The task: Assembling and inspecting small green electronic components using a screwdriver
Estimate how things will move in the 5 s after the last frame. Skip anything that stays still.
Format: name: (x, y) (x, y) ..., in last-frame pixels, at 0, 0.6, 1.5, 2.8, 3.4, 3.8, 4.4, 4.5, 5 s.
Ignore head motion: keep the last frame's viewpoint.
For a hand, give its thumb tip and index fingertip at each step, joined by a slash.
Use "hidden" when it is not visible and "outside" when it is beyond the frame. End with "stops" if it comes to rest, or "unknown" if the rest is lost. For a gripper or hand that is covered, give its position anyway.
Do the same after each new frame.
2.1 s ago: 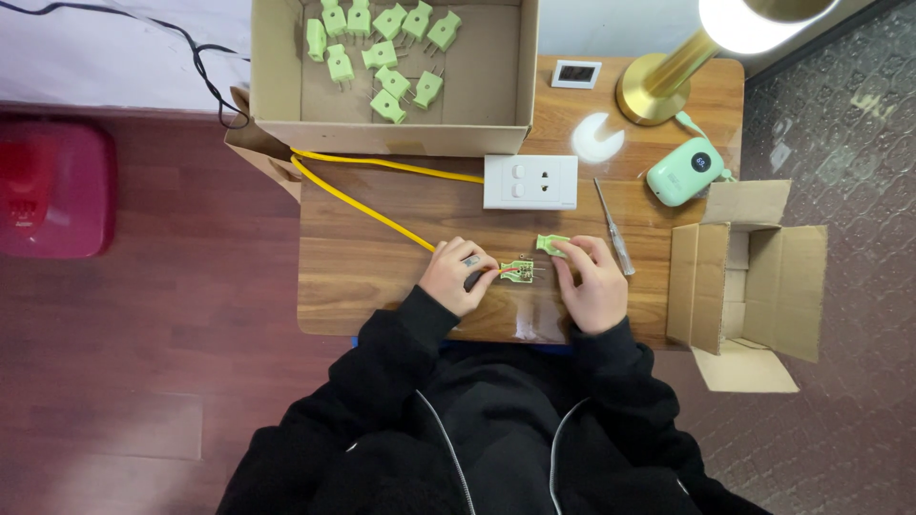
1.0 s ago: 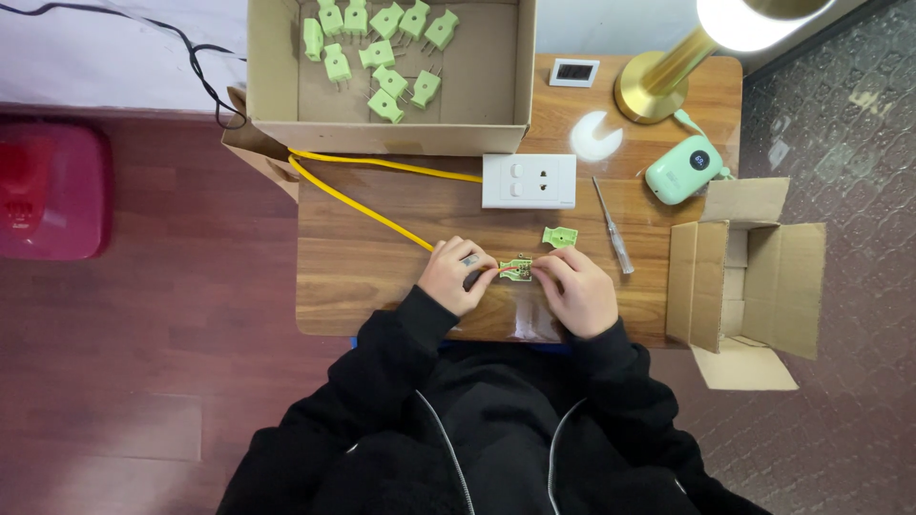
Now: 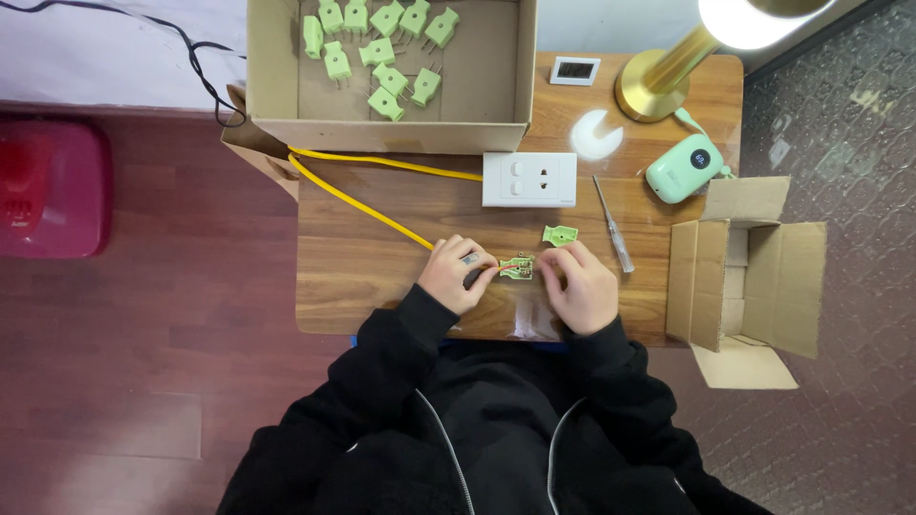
yellow cable: (364, 207) (362, 207) (363, 207) (380, 212) (387, 208) stops
left hand: (496, 270)/(493, 269) (495, 270)/(491, 268) (495, 269)/(493, 268) (494, 239)/(500, 237) (506, 227)/(513, 223) (503, 243)/(510, 236) (514, 278)/(511, 258) stops
right hand: (542, 262)/(542, 262) (555, 262)/(555, 262) (546, 268)/(548, 269) (527, 278)/(529, 260) (527, 279)/(528, 259) (527, 279)/(529, 259) (546, 268)/(547, 260) (547, 266)/(548, 263) (535, 272)/(536, 272)

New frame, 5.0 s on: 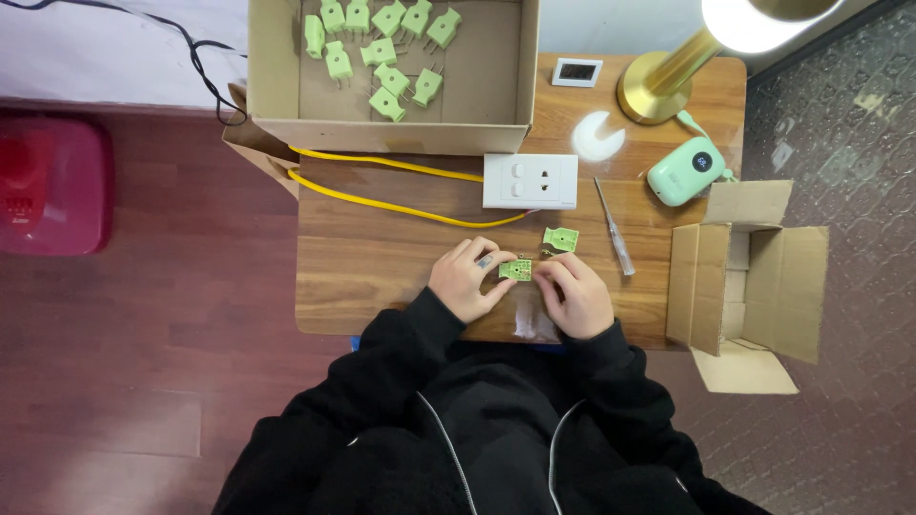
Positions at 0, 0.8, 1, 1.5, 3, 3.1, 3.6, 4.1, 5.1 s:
green plug cover half: (561, 239) (561, 239) (561, 239) (561, 239) (562, 237) (559, 237) (564, 233) (560, 249) (543, 261)
right hand: (536, 272)/(536, 273) (530, 277)/(530, 276) (547, 266)/(548, 263) (554, 259)/(555, 258) (560, 254)/(561, 246) (558, 251)/(562, 238) (567, 241)/(566, 231) (565, 255)/(567, 242) (541, 275)/(549, 251)

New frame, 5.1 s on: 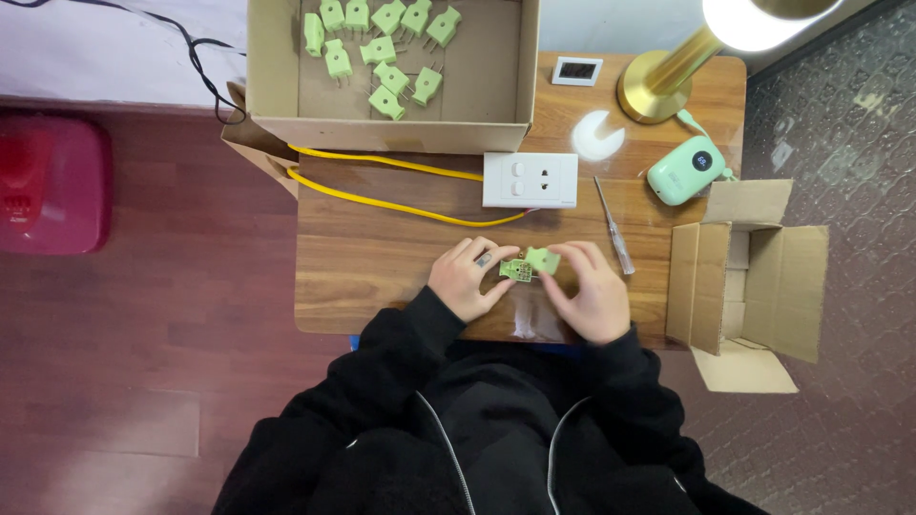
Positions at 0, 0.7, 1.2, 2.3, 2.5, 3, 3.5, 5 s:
green plug cover half: (542, 260) (515, 269) stops
left hand: (513, 282)/(517, 252) (510, 284)/(515, 250) (515, 286)/(515, 258) (520, 253)/(513, 252) (522, 252)/(513, 255) (517, 259)/(507, 255) (517, 284)/(509, 268) (504, 282)/(507, 274)
right hand: (541, 275)/(549, 251) (521, 283)/(522, 261) stops

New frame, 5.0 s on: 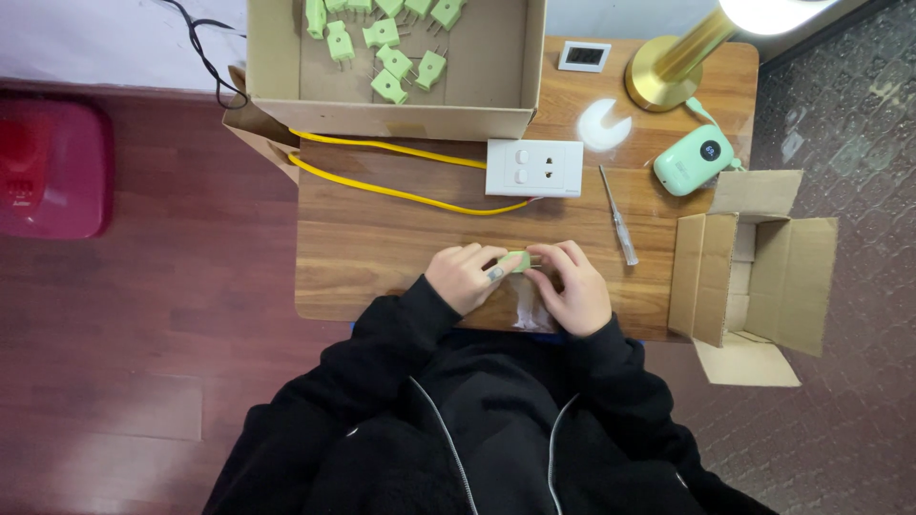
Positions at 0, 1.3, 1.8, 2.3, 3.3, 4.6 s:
green plug base half: (515, 262) (524, 231) (523, 234) (512, 226) stops
green plug cover half: (515, 260) (524, 231) (523, 234) (513, 225) stops
clear-handled screwdriver: (618, 217) (618, 217) (618, 217) (618, 221) (561, 263) (563, 262)
left hand: (505, 271)/(508, 263) (515, 247)/(518, 229) (516, 249)/(520, 233) (504, 234)/(510, 223) stops
right hand: (527, 270)/(529, 250) (538, 243)/(540, 246) (527, 239)/(539, 242) (619, 240)/(634, 231) (576, 280)/(574, 268) (573, 273)/(569, 259)

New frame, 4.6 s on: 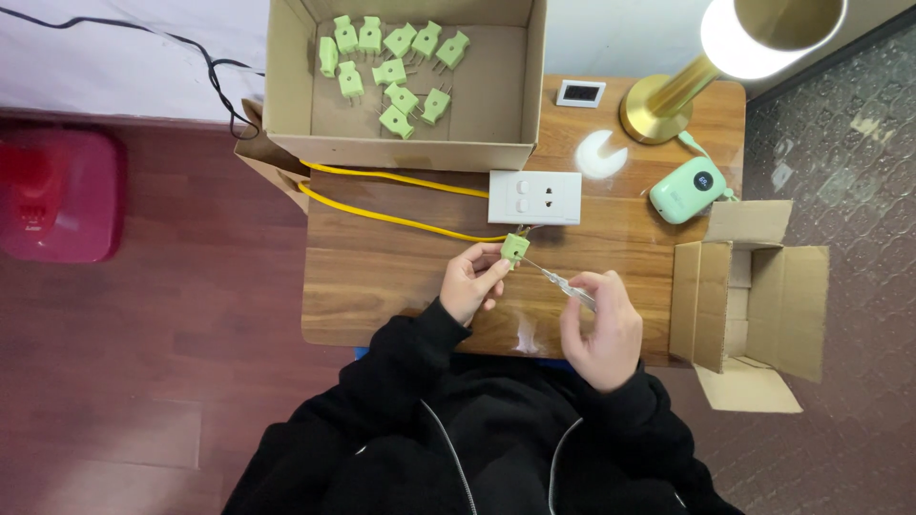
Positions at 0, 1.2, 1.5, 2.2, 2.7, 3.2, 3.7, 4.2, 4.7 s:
right hand: (573, 295)/(570, 281) (562, 292)/(570, 290) (565, 283)/(580, 295) (577, 281)/(568, 271) (577, 290)/(577, 286) (576, 285)/(567, 274) (570, 290)/(575, 291) (566, 289)/(574, 300) (568, 296)/(572, 293)

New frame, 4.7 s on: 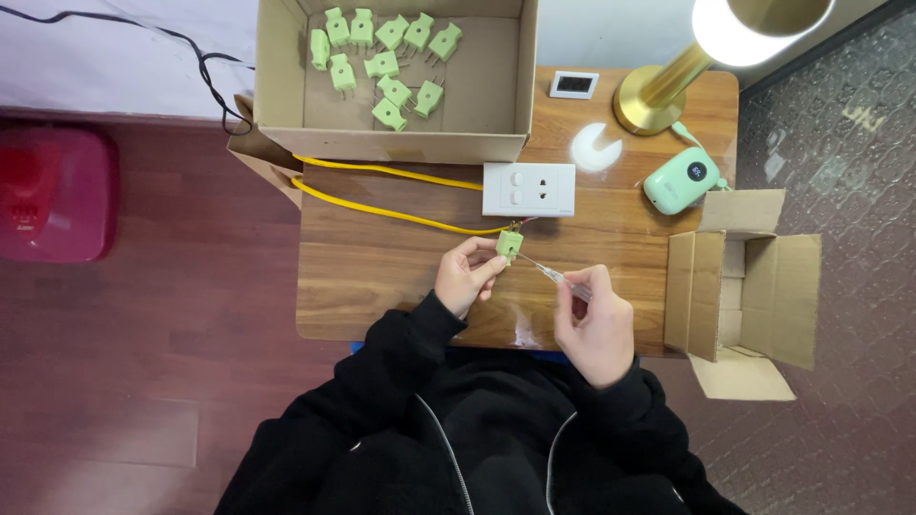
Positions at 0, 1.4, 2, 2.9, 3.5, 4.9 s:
green plug base half: (510, 246) (504, 241) (506, 240) (611, 211) hidden (736, 302)
green plug cover half: (510, 245) (504, 240) (506, 239) (611, 209) hidden (736, 301)
clear-handled screwdriver: (557, 276) (626, 258) (607, 247) (489, 192) stops
left hand: (507, 258)/(505, 247) (502, 253)/(502, 241) (503, 251)/(504, 240) (613, 229)/(606, 208) (630, 218)/(635, 212) (466, 186)/(474, 172)
right hand: (562, 287)/(566, 283) (633, 264)/(650, 273) (610, 264)/(621, 260) (510, 209)/(519, 192) (479, 181)/(477, 177) (616, 221)/(616, 215)

